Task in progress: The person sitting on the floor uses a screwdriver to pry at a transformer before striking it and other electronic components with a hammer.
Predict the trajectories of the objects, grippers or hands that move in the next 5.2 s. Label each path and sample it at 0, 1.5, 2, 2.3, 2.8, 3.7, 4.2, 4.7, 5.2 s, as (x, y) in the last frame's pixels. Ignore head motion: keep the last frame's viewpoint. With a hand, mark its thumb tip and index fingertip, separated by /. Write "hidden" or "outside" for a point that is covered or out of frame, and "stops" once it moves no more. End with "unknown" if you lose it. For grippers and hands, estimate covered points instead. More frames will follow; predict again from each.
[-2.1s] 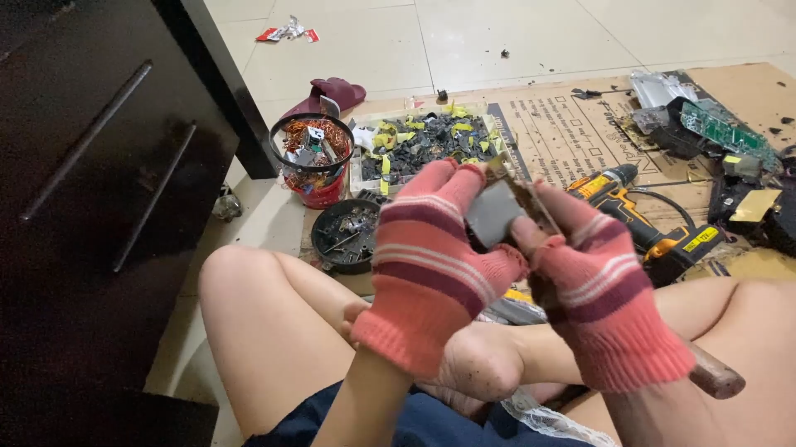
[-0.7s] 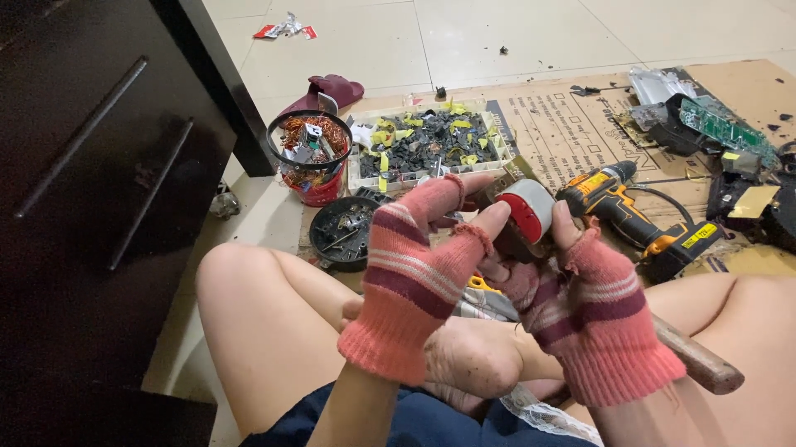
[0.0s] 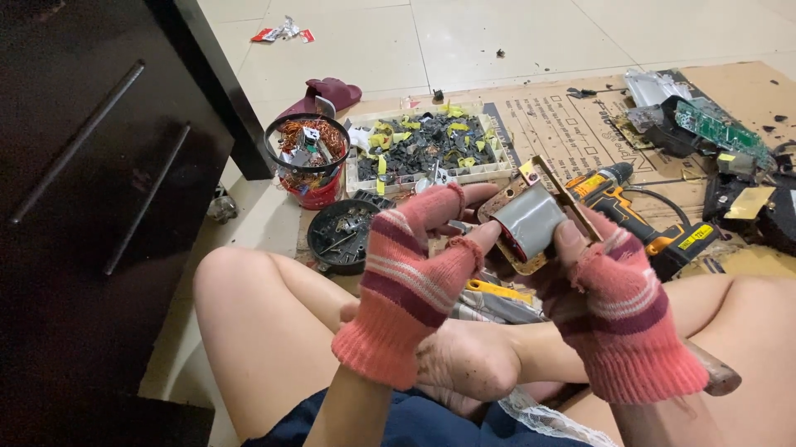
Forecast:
small transformer with grey coil and metal frame: (529, 219) (459, 286) (391, 275) (359, 284) (381, 275) (412, 242) stops
short screwdriver with beige wrapped handle: hidden (393, 264) (393, 264) (393, 264) (425, 255) (507, 277) (499, 280) (495, 295) (484, 289)
left hand: (497, 224)/(504, 193) (461, 256)/(472, 239) (385, 258)/(387, 243) (312, 270)/(348, 242) (359, 247)/(365, 249) (517, 270)/(497, 287) (510, 272)/(489, 289) (502, 284)/(491, 297) (499, 288)/(489, 299)
right hand: (559, 224)/(530, 204) (539, 256)/(477, 235) (424, 264)/(421, 257) (398, 261)/(414, 259) (410, 255)/(421, 250) (539, 250)/(528, 245) (528, 243)/(512, 245) (520, 264)/(509, 261) (525, 252)/(509, 249)

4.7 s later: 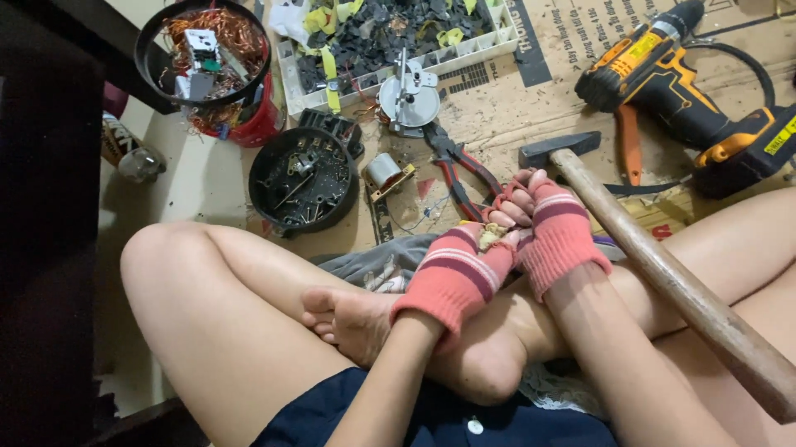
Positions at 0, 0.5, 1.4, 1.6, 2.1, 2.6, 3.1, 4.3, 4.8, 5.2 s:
short screwdriver with beige wrapped handle: (493, 233) (478, 231) (483, 218) (483, 220) (484, 221) (484, 224) (478, 222) (479, 224) (475, 217) (478, 158)
left hand: (499, 237)/(487, 247) (497, 231)/(485, 240) (450, 209)/(451, 220) (447, 205)/(450, 224) (454, 210)/(457, 228) (462, 215)/(465, 231) (456, 214)/(463, 231) (471, 230)/(467, 223) (471, 209)/(459, 219) (431, 200)/(417, 202)
right hand: (525, 179)/(511, 178) (531, 173)/(510, 172) (516, 183)/(499, 183) (518, 188)/(498, 186) (521, 188)/(502, 190) (523, 192)/(503, 190) (514, 187)/(497, 187) (509, 195)/(491, 197) (510, 184)/(492, 193) (528, 182)/(518, 173)

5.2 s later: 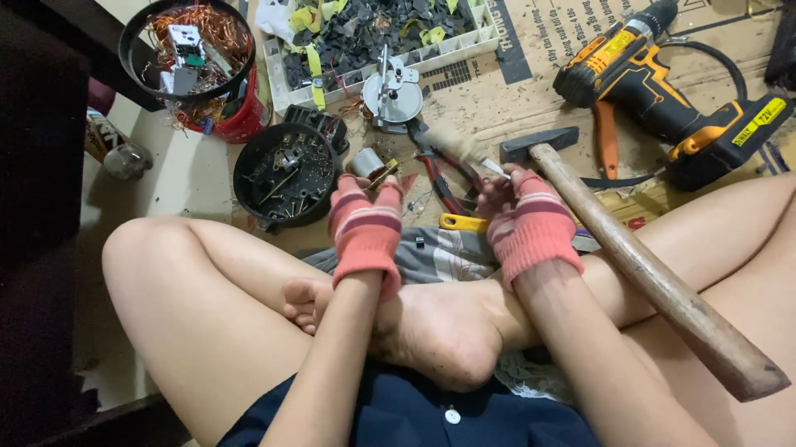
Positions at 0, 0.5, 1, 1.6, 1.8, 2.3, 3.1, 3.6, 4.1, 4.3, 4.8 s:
short screwdriver with beige wrapped handle: (463, 150) (494, 146) (433, 123) (511, 54) stops
left hand: (413, 189)/(400, 192) (417, 187)/(408, 187) (420, 185)/(414, 185) (423, 193)/(423, 193) (424, 206)/(423, 185) (414, 202)/(418, 178) (389, 189)/(376, 164) (386, 186)/(372, 162) (382, 179)/(366, 156) (383, 178)/(367, 154) (375, 180)/(357, 156)
right hand: (511, 174)/(502, 165) (478, 184)/(480, 167) (450, 185)/(441, 174) (437, 200)/(435, 190) (437, 197)/(437, 194) (436, 201)/(434, 196) (436, 197)/(434, 194) (438, 199)/(436, 195) (446, 197)/(445, 193) stops

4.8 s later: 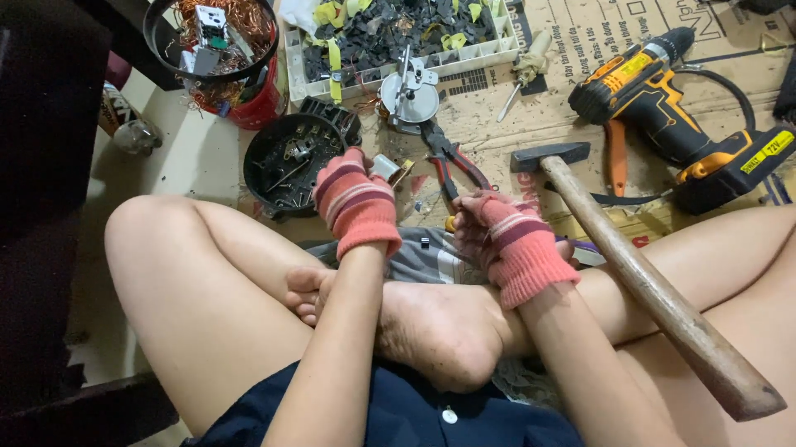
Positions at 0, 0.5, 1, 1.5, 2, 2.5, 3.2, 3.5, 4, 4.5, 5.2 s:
small transformer with grey coil and metal frame: (389, 169) (389, 169) (389, 169) (389, 169) (389, 169) (389, 169) (389, 169) (389, 169) (393, 175) (434, 171) (414, 224)
long screwdriver with yellow and red handle: hidden hidden hidden hidden hidden (715, 198) (471, 292) (527, 256) (529, 260) (538, 207) (452, 198)
left hand: (387, 180)/(372, 155) (393, 179)/(377, 154) (402, 177)/(385, 152) (470, 168)/(453, 151) (484, 160)/(476, 150) (487, 100)/(515, 84) (314, 170)/(327, 134) (308, 110)/(322, 94) (423, 205)/(371, 169) (459, 222)/(408, 165) (396, 185)/(437, 219)
right hand: (460, 202)/(460, 197) (463, 199)/(463, 195) (458, 200)/(454, 196) outside outside (714, 261)/(728, 184) (474, 300)/(490, 266) (514, 284)/(509, 256) (510, 293)/(507, 267) (463, 208)/(490, 202) (399, 260)/(422, 210)

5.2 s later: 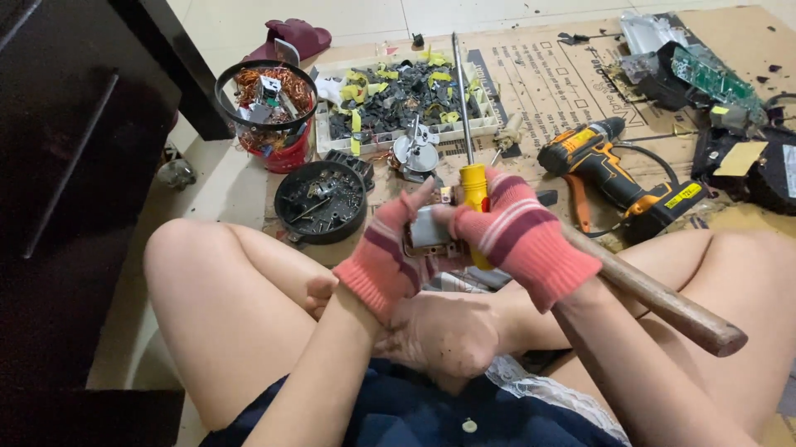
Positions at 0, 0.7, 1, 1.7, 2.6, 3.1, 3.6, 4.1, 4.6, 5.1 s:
small transformer with grey coil and metal frame: (430, 228) (369, 193) (370, 192) (370, 194) (366, 188) (370, 197) (370, 202) (364, 209) (362, 208) (381, 231)
long screwdriver with yellow and red handle: (473, 180) (457, 280) (457, 280) (464, 276) (457, 269) (465, 255) (462, 270) (456, 262) (472, 254) (487, 242)
left hand: (430, 178)/(455, 209) (319, 132)/(380, 153) (324, 132)/(386, 160) (332, 134)/(387, 148) (358, 149)/(383, 158) (371, 170)/(378, 168) (358, 175)/(383, 175) (366, 196)/(376, 188) (381, 213)/(376, 186) (408, 234)/(395, 207)
right hand: (435, 222)/(449, 194) (551, 271)/(466, 308) (551, 274)/(468, 311) (462, 260)/(483, 308) (459, 242)/(473, 304) (449, 268)/(480, 257) (472, 248)/(459, 293) (447, 295)/(460, 285) (461, 253)/(476, 259) (473, 251)/(488, 236)

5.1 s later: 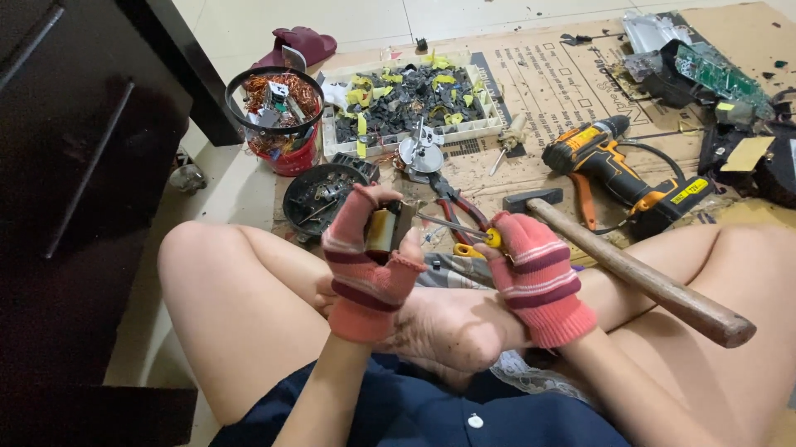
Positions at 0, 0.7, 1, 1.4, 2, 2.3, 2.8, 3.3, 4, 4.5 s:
small transformer with grey coil and metal frame: (387, 228) (384, 224) (411, 254) (390, 239) (385, 239) (386, 239) (384, 242) (383, 244) (389, 236) (411, 232)
long screwdriver with yellow and red handle: (491, 237) (472, 268) (452, 270) (458, 246) (423, 243) (423, 242) (421, 244) (421, 246) (428, 237) (459, 226)
left hand: (413, 227)/(400, 201) (376, 191)/(382, 193) (406, 219)/(409, 218) (379, 195)/(384, 213) (381, 214)/(380, 222) (379, 213)/(377, 225) (386, 212)/(379, 228) (372, 217)/(373, 230) (373, 198)/(383, 210) (439, 229)/(393, 206)
right hand: (477, 246)/(492, 232) (476, 281)/(471, 258) (429, 255)/(435, 291) (443, 256)/(430, 244) (414, 253)/(412, 231) (415, 255)/(410, 235) (408, 261)/(411, 235) (409, 264)/(409, 244) (419, 250)/(412, 231) (436, 235)/(440, 237)

